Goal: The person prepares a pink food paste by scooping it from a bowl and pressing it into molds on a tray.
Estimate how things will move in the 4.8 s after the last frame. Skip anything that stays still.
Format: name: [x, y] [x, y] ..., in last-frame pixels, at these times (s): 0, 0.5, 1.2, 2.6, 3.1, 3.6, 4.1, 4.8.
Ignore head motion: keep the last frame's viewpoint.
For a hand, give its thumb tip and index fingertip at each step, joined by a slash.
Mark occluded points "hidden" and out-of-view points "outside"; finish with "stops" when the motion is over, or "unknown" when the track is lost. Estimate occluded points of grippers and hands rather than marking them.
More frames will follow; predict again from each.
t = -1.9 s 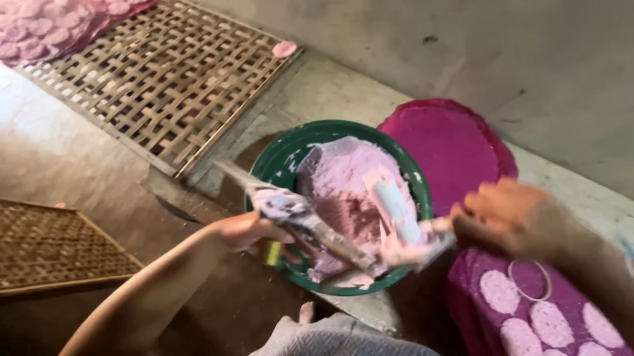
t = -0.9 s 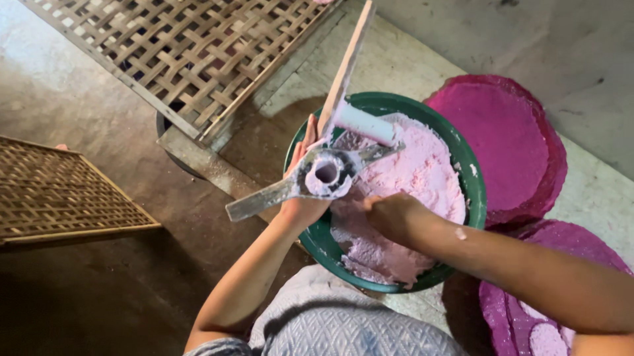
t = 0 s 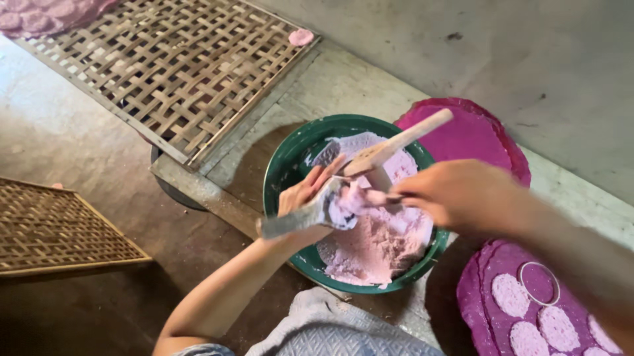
wooden dough press with brass cylinder: [342, 196] [332, 189] [338, 190] [310, 155] [430, 225] [517, 336] outside outside
wooden-handled knife: [381, 199] [361, 198] [359, 205] [407, 205] [390, 223] [374, 239] stops
left hand: [343, 203]/[340, 163] [333, 206]/[336, 181] [340, 200]/[339, 162] [316, 166]/[288, 115] [391, 261]/[404, 250] [502, 350]/[506, 329] [608, 326]/outside [596, 213]/[612, 208]
right hand: [410, 209]/[401, 200] [414, 222]/[403, 208] [389, 226]/[382, 213] [416, 221]/[407, 213] [524, 220]/[514, 161] outside/[610, 346] outside outside

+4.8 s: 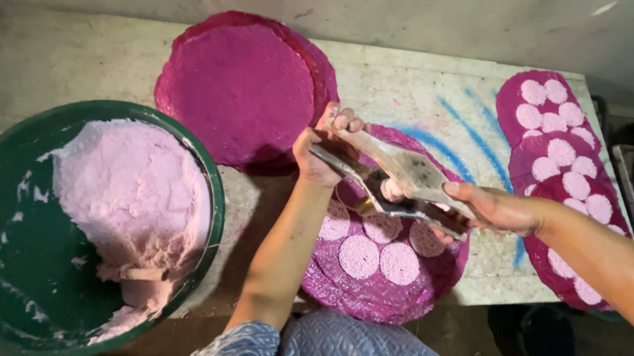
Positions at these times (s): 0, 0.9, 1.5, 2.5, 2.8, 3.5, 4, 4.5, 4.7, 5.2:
wooden dough press with brass cylinder: [398, 183] [375, 162] [369, 169] [467, 176] [534, 210] [448, 183] [411, 160] [411, 151] [406, 157] [427, 152]
white ring mold: [354, 193] [354, 193] [354, 193] [354, 194] [360, 178] [381, 177] [397, 177] stops
left hand: [314, 133]/[330, 117] [300, 116]/[319, 108] [298, 111]/[317, 106] [354, 217]/[355, 158] [362, 202]/[362, 144] [377, 96]/[425, 103] [335, 104]/[357, 116] [337, 90]/[359, 103] [336, 96]/[358, 109] [354, 89]/[373, 102]
right hand: [445, 186]/[429, 226] [408, 166]/[423, 208] [404, 170]/[410, 207] [492, 216]/[439, 213] [555, 257]/[485, 230] [473, 197]/[453, 228] [438, 165]/[439, 199] [434, 159]/[433, 177] [431, 165]/[434, 192] [448, 158]/[450, 178]

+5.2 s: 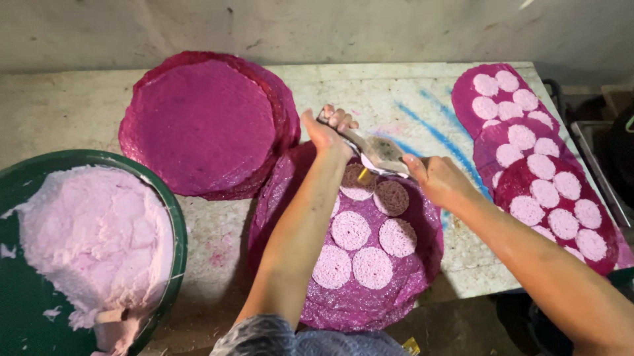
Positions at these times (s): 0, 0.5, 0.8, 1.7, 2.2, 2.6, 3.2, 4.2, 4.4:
wooden dough press with brass cylinder: [378, 155] [392, 154] [427, 153] [479, 195] [251, 129] [220, 148] stops
white ring mold: [358, 182] [361, 186] [361, 185] [346, 169] [238, 289] [219, 297] hidden [254, 279] [252, 278]
magenta round sheet with pink dough discs: [351, 229] [351, 229] [351, 229] [351, 229] [351, 229] [351, 229] [347, 227] [466, 136] [466, 113]
left hand: [306, 105]/[325, 114] [334, 139]/[355, 160] [353, 176]/[341, 141] [348, 193]/[314, 135] [258, 296]/[214, 264] [245, 298]/[215, 259] [268, 218]/[262, 202] [405, 100]/[399, 99] [407, 86]/[403, 88]
right hand: [403, 158]/[412, 177] [422, 161]/[425, 192] [453, 176]/[433, 202] [486, 235]/[446, 233] [272, 155]/[288, 147] [286, 170]/[287, 156] [417, 194]/[420, 188] [546, 91]/[547, 88] [542, 68]/[540, 67]

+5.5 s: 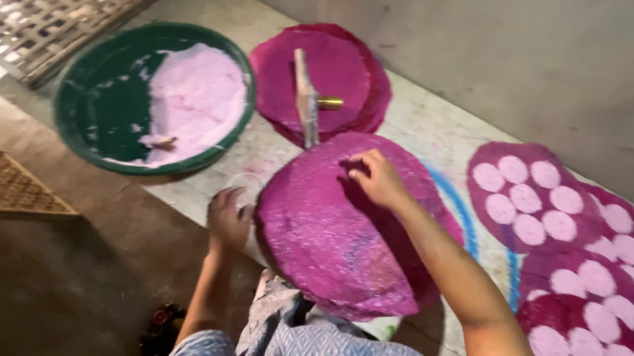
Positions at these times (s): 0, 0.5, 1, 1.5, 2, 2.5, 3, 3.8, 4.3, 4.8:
wooden dough press with brass cylinder: [308, 102] [305, 98] [343, 81] [288, 236] [232, 217] [98, 75] [55, 70] [48, 70] stops
wooden-handled knife: [160, 143] [160, 143] [160, 143] [160, 143] [160, 143] [160, 143] [141, 128] [180, 164] [127, 163] [173, 149]
white ring mold: [244, 193] [251, 191] [297, 201] [318, 202] stops
left hand: [249, 206]/[241, 188] [232, 187]/[227, 182] [283, 178]/[283, 148] [283, 253]/[302, 245] [230, 201]/[226, 206] [106, 106]/[122, 104] [76, 83]/[59, 51] [71, 80]/[49, 52] stops
right hand: [353, 172]/[354, 160] [306, 118]/[316, 119] [352, 126]/[342, 138] [334, 263]/[347, 220] [333, 228]/[328, 215] [174, 50]/[165, 11] [169, 130]/[170, 128] [202, 164]/[208, 166] [142, 178]/[146, 180] [196, 155]/[186, 147]

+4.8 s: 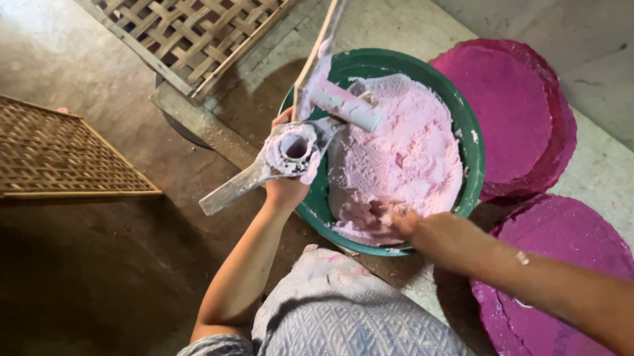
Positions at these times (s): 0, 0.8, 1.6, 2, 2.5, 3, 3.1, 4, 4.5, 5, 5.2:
wooden dough press with brass cylinder: [299, 138] [341, 133] [330, 114] [343, 110] [342, 101] [347, 129] [370, 151] [332, 138] [336, 146] [334, 127] [348, 125]
wooden-handled knife: [391, 216] [442, 158] [390, 108] [389, 110] [384, 124] [404, 134] [357, 123] [392, 164] [383, 169] [396, 156] [370, 131]
left hand: [320, 149]/[298, 113] [362, 148]/[353, 106] [345, 131]/[337, 88] [346, 129]/[344, 93] [351, 122]/[340, 78] [354, 132]/[353, 87] [376, 147]/[378, 101] [353, 168]/[349, 151] [322, 135]/[344, 124] [349, 142]/[343, 103] [355, 129]/[349, 97]
right hand: [425, 231]/[402, 213] [514, 188]/[483, 173] [423, 162]/[412, 128] [406, 164]/[399, 134] [403, 165]/[401, 143] [423, 146]/[413, 153] [404, 140]/[404, 146] [483, 198]/[463, 182] [446, 197]/[442, 188] [453, 199]/[443, 173] [400, 181]/[397, 154]

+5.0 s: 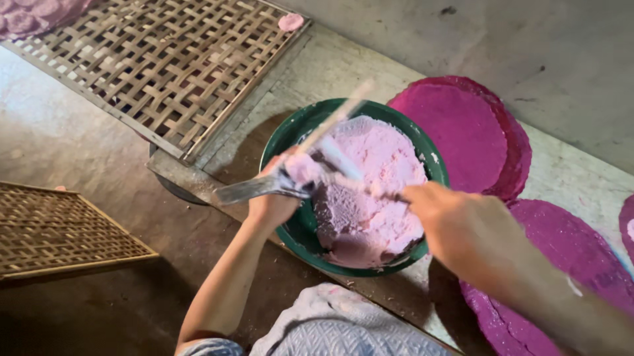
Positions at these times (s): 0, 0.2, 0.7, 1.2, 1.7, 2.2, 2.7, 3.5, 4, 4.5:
wooden dough press with brass cylinder: [302, 170] [314, 166] [313, 156] [313, 174] [273, 132] [531, 270] [621, 316] [633, 294] [580, 262] [596, 262]
wooden-handled knife: [365, 188] [340, 169] [346, 193] [401, 146] [387, 208] [349, 217] [312, 226] stops
left hand: [318, 181]/[308, 149] [320, 169]/[311, 143] [320, 163]/[308, 129] [293, 209]/[309, 181] [298, 172]/[299, 159] [493, 294]/[500, 265] [605, 333]/[596, 314] [549, 220]/[572, 204] [492, 189]/[511, 186] [516, 185]/[532, 186]
right hand: [410, 218]/[398, 196] [366, 209]/[359, 185] [365, 223]/[363, 203] [440, 173]/[432, 148] [402, 221]/[396, 197] outside outside outside outside/[602, 310] outside/[631, 319]

